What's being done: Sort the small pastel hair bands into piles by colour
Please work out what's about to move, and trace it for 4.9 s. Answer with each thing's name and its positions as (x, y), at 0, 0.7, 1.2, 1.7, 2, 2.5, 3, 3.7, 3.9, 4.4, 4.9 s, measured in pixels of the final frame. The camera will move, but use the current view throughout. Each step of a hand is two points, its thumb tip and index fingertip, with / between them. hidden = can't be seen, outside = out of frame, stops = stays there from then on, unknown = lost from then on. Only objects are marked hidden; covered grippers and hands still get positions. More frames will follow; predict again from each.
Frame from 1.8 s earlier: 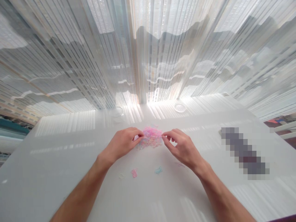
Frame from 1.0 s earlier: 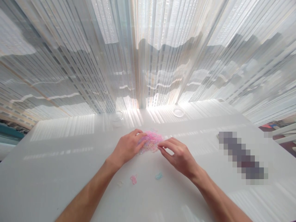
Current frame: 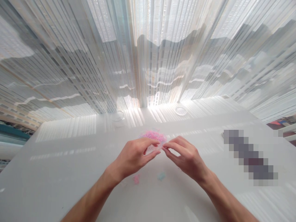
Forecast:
pink hair band: (161, 148) (154, 184) (149, 210) (149, 208) (149, 206) (159, 204) (198, 169) (197, 168) (196, 167) (198, 167) hidden
left hand: (157, 152)/(160, 146) (148, 185)/(152, 188) (142, 209)/(147, 213) (143, 209)/(147, 211) (142, 206)/(147, 209) (143, 207)/(144, 210) (144, 214)/(146, 221) (144, 212)/(146, 220) (144, 213)/(147, 221) (144, 213)/(146, 221) (135, 169)/(139, 167)
right hand: (167, 147)/(163, 149) (162, 185)/(156, 189) (155, 211)/(153, 209) (156, 208)/(151, 209) (156, 207)/(153, 207) (166, 204)/(164, 206) (202, 171)/(201, 172) (201, 172)/(201, 167) (199, 170)/(198, 164) (202, 169)/(201, 165) (176, 201)/(169, 200)

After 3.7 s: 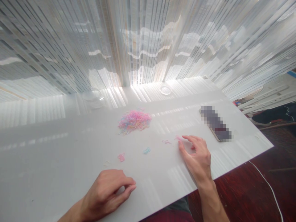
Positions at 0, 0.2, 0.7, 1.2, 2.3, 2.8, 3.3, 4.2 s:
left hand: (131, 182)/(133, 188) (131, 182)/(134, 188) (131, 183)/(133, 189) (118, 147)/(123, 145) (128, 118)/(130, 118) (128, 117)/(130, 118) (130, 117)/(132, 118) (133, 114)/(132, 116)
right hand: (181, 141)/(182, 137) (180, 140)/(180, 136) (183, 139)/(182, 136) (160, 167)/(154, 167) (155, 160)/(151, 164) (152, 129)/(148, 129) (153, 128)/(148, 126) (153, 126)/(149, 124)

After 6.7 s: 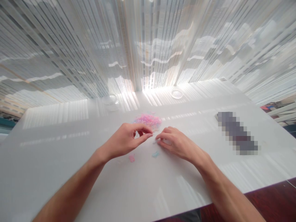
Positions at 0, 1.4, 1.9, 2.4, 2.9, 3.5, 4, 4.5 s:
lilac hair band: (153, 135) (147, 152) (143, 148) (139, 154) (143, 156) (144, 157) (183, 150) (180, 150)
left hand: (149, 136)/(151, 137) (142, 156)/(143, 153) (134, 152)/(137, 151) (133, 155)/(136, 156) (137, 157)/(139, 159) (136, 159)/(139, 161) (133, 154)/(136, 156) (134, 154)/(136, 155)
right hand: (159, 142)/(156, 142) (151, 152)/(150, 154) (153, 149)/(149, 149) (150, 155)/(146, 151) (148, 158)/(146, 160) (151, 155)/(150, 158) (188, 152)/(187, 153) (185, 155)/(183, 154)

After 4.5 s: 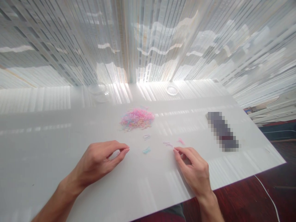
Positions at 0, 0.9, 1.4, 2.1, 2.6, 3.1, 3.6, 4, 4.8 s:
lilac hair band: (172, 147) (166, 146) (167, 146) (167, 147) (167, 148) (171, 153) (159, 172) (160, 170) (170, 155)
left hand: (124, 150)/(126, 152) (124, 151)/(127, 152) (125, 150)/(127, 151) (126, 149)/(128, 150) (127, 148)/(127, 150) (127, 149)/(128, 152) (156, 172)/(157, 173) (156, 171)/(159, 171) (154, 171)/(157, 169)
right hand: (176, 152)/(174, 151) (172, 149)/(169, 145) (173, 151)/(170, 148) (173, 150)/(170, 149) (174, 153)/(171, 150) (174, 156)/(172, 154) (170, 176)/(164, 172) (164, 171)/(162, 165) (174, 157)/(173, 156)

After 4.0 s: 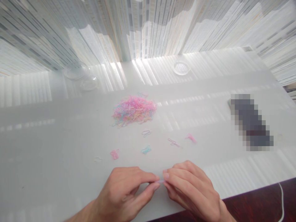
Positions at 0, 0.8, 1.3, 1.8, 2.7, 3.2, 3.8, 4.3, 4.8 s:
lilac hair band: (161, 181) (175, 159) (194, 140) (173, 144) (173, 146) (175, 147) (173, 147) stops
left hand: (156, 182)/(160, 183) (154, 180)/(157, 178) (158, 188)/(160, 188) (159, 188)/(161, 187) (160, 197)/(162, 198) (157, 189)/(162, 193) (157, 192)/(162, 196) (158, 193)/(163, 199) (157, 194)/(162, 200)
right hand: (168, 180)/(164, 175) (181, 162)/(180, 163) (198, 144)/(199, 142) (182, 149)/(178, 145) (180, 147)/(176, 144) (184, 149)/(182, 152) (184, 149)/(181, 152) (181, 150)/(178, 152) (176, 151)/(176, 140)

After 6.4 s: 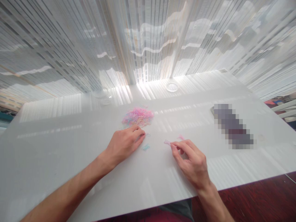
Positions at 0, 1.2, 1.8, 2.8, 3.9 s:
pale blue hair band: (146, 134) (153, 163) (148, 162) stops
left hand: (141, 136)/(143, 137) (146, 167)/(152, 169) (141, 166)/(144, 164) (144, 166)/(146, 164) (144, 165)/(145, 164)
right hand: (175, 146)/(170, 145) (159, 166)/(155, 164) (154, 164)/(150, 163) stops

